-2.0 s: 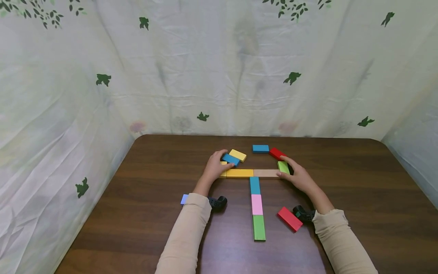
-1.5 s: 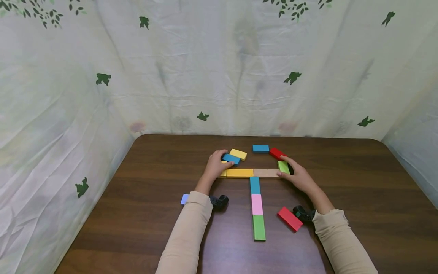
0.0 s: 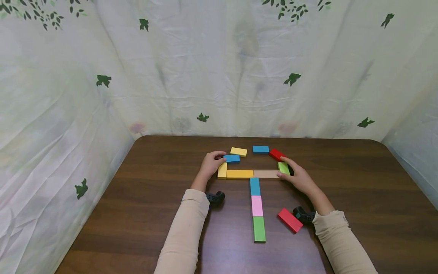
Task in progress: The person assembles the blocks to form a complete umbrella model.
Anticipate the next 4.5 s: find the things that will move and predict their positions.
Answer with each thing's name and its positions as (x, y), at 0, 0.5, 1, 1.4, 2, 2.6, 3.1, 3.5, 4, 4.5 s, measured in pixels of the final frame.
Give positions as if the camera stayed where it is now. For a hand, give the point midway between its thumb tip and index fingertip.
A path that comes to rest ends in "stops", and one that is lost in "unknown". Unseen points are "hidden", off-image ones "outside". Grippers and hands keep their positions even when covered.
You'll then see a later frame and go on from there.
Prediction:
left hand: (220, 156) (219, 157) (219, 156) (219, 156) (221, 154) (230, 149) stops

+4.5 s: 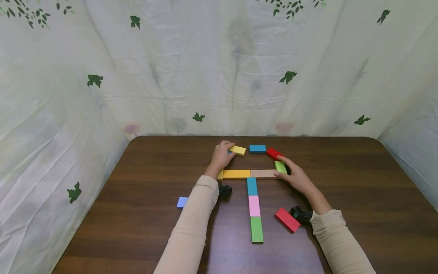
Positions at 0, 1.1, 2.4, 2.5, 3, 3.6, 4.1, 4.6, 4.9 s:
left hand: (229, 147) (230, 149) (228, 150) (226, 150) (223, 153) (224, 152) (214, 152) (211, 167) (212, 170)

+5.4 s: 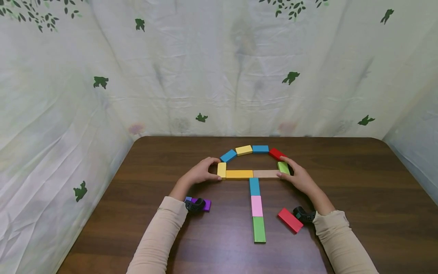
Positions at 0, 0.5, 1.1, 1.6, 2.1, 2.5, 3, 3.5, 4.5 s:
purple rectangular block: (205, 205) (205, 205) (205, 205) (205, 205) (205, 205) (205, 205) (200, 207) (204, 211) (217, 228)
red rectangular block: (290, 221) (290, 221) (290, 221) (290, 221) (290, 221) (290, 221) (290, 220) (287, 221) (279, 228)
left hand: (215, 170) (215, 168) (204, 157) (197, 176) (198, 200) (198, 205) (198, 206) (202, 210) (215, 226)

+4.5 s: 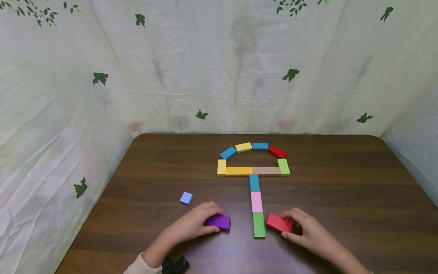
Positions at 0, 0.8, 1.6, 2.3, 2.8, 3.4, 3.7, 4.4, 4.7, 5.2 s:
purple rectangular block: (219, 222) (225, 232) (227, 235) (228, 235) (230, 236) (234, 238) stops
red rectangular block: (279, 224) (267, 241) (263, 256) (260, 254) (258, 253) (255, 253) stops
left hand: (216, 222) (222, 233) (220, 235) (219, 234) (222, 234) (226, 235) stops
right hand: (273, 227) (262, 241) (257, 255) (257, 252) (255, 248) (253, 248) (252, 248) (251, 245) (250, 240) (250, 237)

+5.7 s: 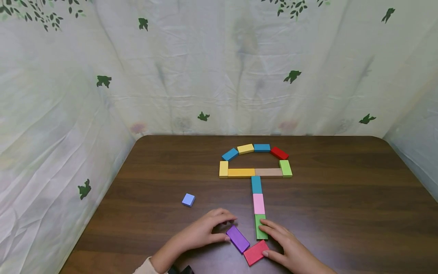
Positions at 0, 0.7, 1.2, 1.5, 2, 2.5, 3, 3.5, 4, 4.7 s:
small light blue square block: (188, 200) (188, 200) (188, 200) (188, 200) (189, 200) (194, 199) (205, 200) (214, 206) (220, 212) hidden
left hand: (228, 228) (203, 201) (191, 197) (188, 200) (187, 202) (192, 200) (202, 199) (210, 204) (215, 211) unknown

